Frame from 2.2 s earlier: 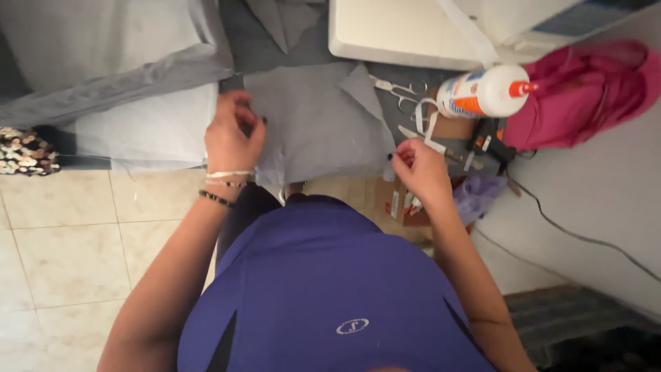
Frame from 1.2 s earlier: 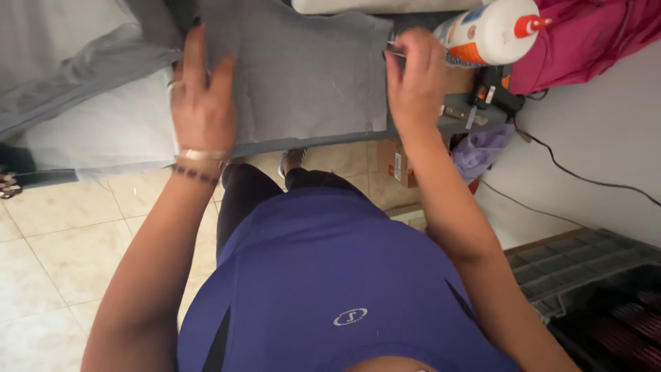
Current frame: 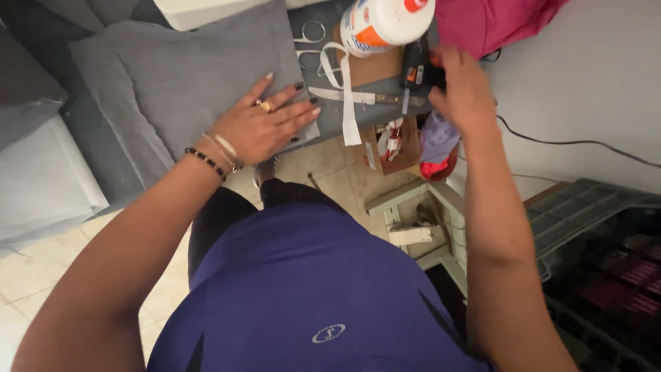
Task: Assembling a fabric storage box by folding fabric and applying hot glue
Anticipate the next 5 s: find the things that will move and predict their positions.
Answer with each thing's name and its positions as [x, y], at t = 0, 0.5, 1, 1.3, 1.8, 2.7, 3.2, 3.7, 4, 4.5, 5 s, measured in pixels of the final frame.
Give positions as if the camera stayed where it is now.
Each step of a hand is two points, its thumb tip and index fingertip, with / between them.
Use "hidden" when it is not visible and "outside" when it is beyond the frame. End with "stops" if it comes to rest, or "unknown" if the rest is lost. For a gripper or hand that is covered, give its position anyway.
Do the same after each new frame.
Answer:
gray fabric panel: [196, 88] [192, 89] [221, 81] [218, 85] [220, 85] [219, 83] [218, 83] [235, 102] [228, 100] [230, 107] [226, 106]
black hot glue gun: [421, 70] [427, 156] [364, 164] [369, 147] [385, 157] [340, 155] [306, 181] [284, 191] [269, 198] [279, 191] [298, 177]
left hand: [294, 134]/[318, 111] [302, 124]/[320, 115] [332, 96]/[344, 87] [317, 101]/[332, 103] [323, 105]/[338, 99] [322, 107]/[337, 103] [302, 98]/[325, 92] [187, 192]/[195, 193] [208, 189]/[219, 191] [205, 196]/[212, 202] [195, 193]/[201, 195]
right hand: [437, 91]/[437, 51] [412, 170]/[423, 147] [363, 183]/[368, 158] [359, 159]/[357, 161] [369, 164]/[373, 159] [333, 168]/[345, 163] [303, 190]/[312, 179] [283, 206]/[291, 182] [274, 209]/[279, 187] [280, 209]/[288, 185] [298, 193]/[307, 173]

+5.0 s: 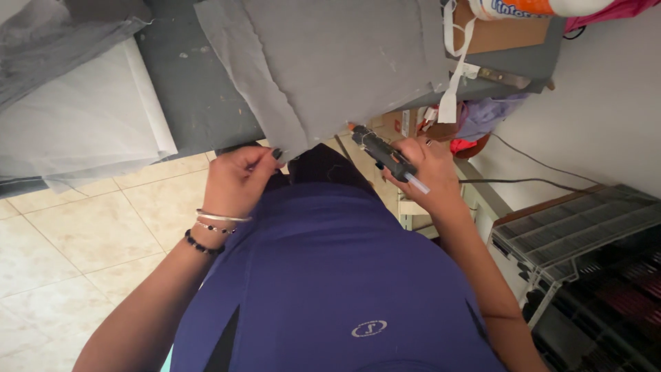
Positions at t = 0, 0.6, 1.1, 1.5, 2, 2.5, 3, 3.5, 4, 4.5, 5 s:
gray fabric panel: [322, 57] [312, 49] [309, 48] [308, 41] [315, 44] [321, 50] [318, 46] [320, 50] [329, 48] [334, 45] [319, 58]
black hot glue gun: [384, 153] [435, 144] [475, 143] [551, 55] [545, 52] stops
left hand: [276, 155]/[280, 156] [249, 146]/[253, 149] [235, 142]/[241, 147] [221, 146]/[216, 143] [381, 140]/[386, 132] [400, 116]/[396, 114] [389, 114]/[382, 102] [401, 138]/[392, 121] [386, 100]/[432, 77] [267, 31]/outside outside
right hand: [379, 170]/[391, 150] [427, 155]/[443, 138] [475, 153]/[483, 143] [561, 91]/[583, 46] [420, 123]/[424, 103] [421, 119]/[428, 108] [420, 109]/[431, 105] [436, 119]/[443, 108] [453, 119]/[453, 109] [483, 68]/[480, 41] [472, 148]/[469, 114]

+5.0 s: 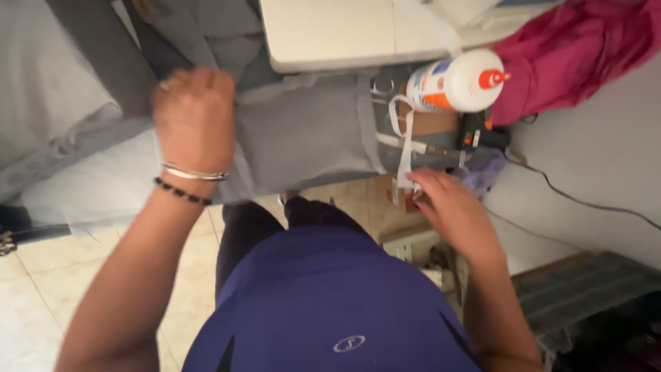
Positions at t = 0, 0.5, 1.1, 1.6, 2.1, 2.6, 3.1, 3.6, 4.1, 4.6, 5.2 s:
gray fabric panel: [294, 134] [287, 119] [264, 116] [262, 118] [260, 117] [261, 116] [262, 120] [264, 119] [265, 117] [256, 114] [250, 114]
left hand: [223, 90]/[222, 94] [253, 95]/[257, 94] [325, 176]/[321, 167] [327, 164]/[318, 168] [321, 159]/[313, 163] [321, 165]/[312, 149] [282, 173]/[277, 163] [269, 173]/[260, 171] [271, 172]/[257, 157] [212, 187]/[204, 164] [163, 174]/[175, 168]
right hand: [417, 202]/[410, 175] [377, 179]/[378, 171] [347, 172]/[352, 154] [347, 164]/[349, 146] [347, 164]/[351, 149] [369, 160]/[380, 148] [325, 175]/[316, 167] [297, 173]/[311, 161] [316, 169]/[323, 157] [254, 176]/[256, 163] [235, 172]/[242, 154]

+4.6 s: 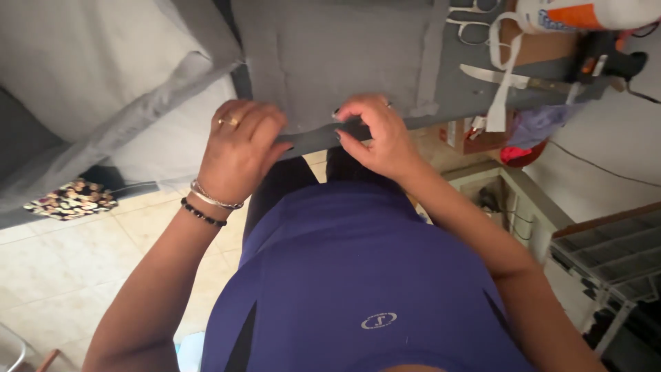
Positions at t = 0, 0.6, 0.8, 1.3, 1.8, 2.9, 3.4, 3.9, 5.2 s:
gray fabric panel: [341, 57] [335, 58] [334, 59] [334, 56] [325, 50] [335, 57] [341, 66] [340, 67] [351, 87]
left hand: [294, 144]/[287, 120] [247, 132]/[258, 126] [242, 130]/[251, 123] [245, 114]/[247, 107] [247, 121]/[242, 107] [273, 140]/[280, 134] [347, 172]/[353, 145] [324, 165]/[313, 125] [283, 168]/[290, 168]
right hand: [338, 131]/[341, 116] [318, 127]/[326, 106] [310, 124]/[319, 100] [304, 118]/[321, 90] [298, 113]/[276, 120] [426, 119]/[428, 114] [379, 165]/[371, 149] [381, 169]/[383, 133] outside

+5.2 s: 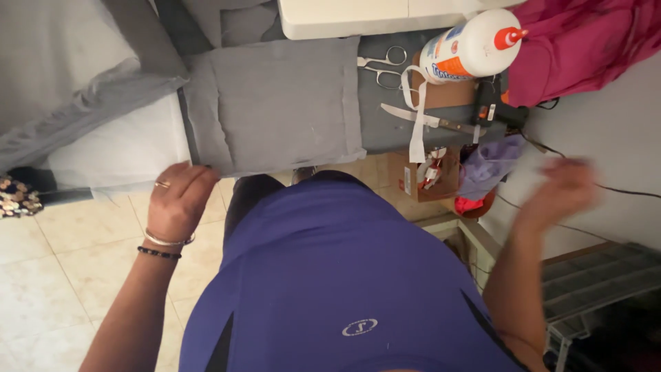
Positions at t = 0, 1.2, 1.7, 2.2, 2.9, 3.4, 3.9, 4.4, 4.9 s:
gray fabric panel: [277, 105] outside outside [31, 54] [72, 38] [57, 32] [48, 35] [53, 30] [40, 39]
left hand: [210, 171]/[217, 172] outside outside outside outside outside outside outside outside
right hand: [572, 171]/[550, 165] [76, 14]/outside outside outside outside outside outside outside outside

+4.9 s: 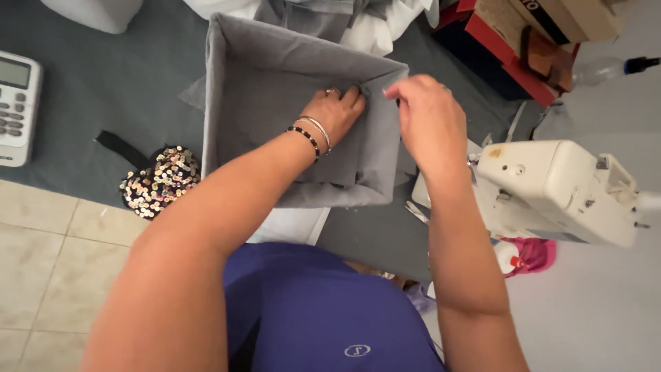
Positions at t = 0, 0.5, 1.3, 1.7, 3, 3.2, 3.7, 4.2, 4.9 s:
left hand: [351, 110]/[361, 96] [353, 91]/[360, 90] [354, 97]/[349, 96] [338, 108]/[340, 107] [286, 99]/[284, 87] [265, 95]/[270, 75] [255, 97]/[255, 73] [253, 167]/[245, 175] [244, 172]/[238, 177]
right hand: [405, 102]/[387, 99] [338, 149]/[343, 128] [323, 149]/[345, 113] [329, 145]/[343, 113] [341, 113]/[338, 103] [339, 102]/[337, 96] [327, 119]/[323, 103] [343, 140]/[351, 141] [334, 171]/[332, 178]

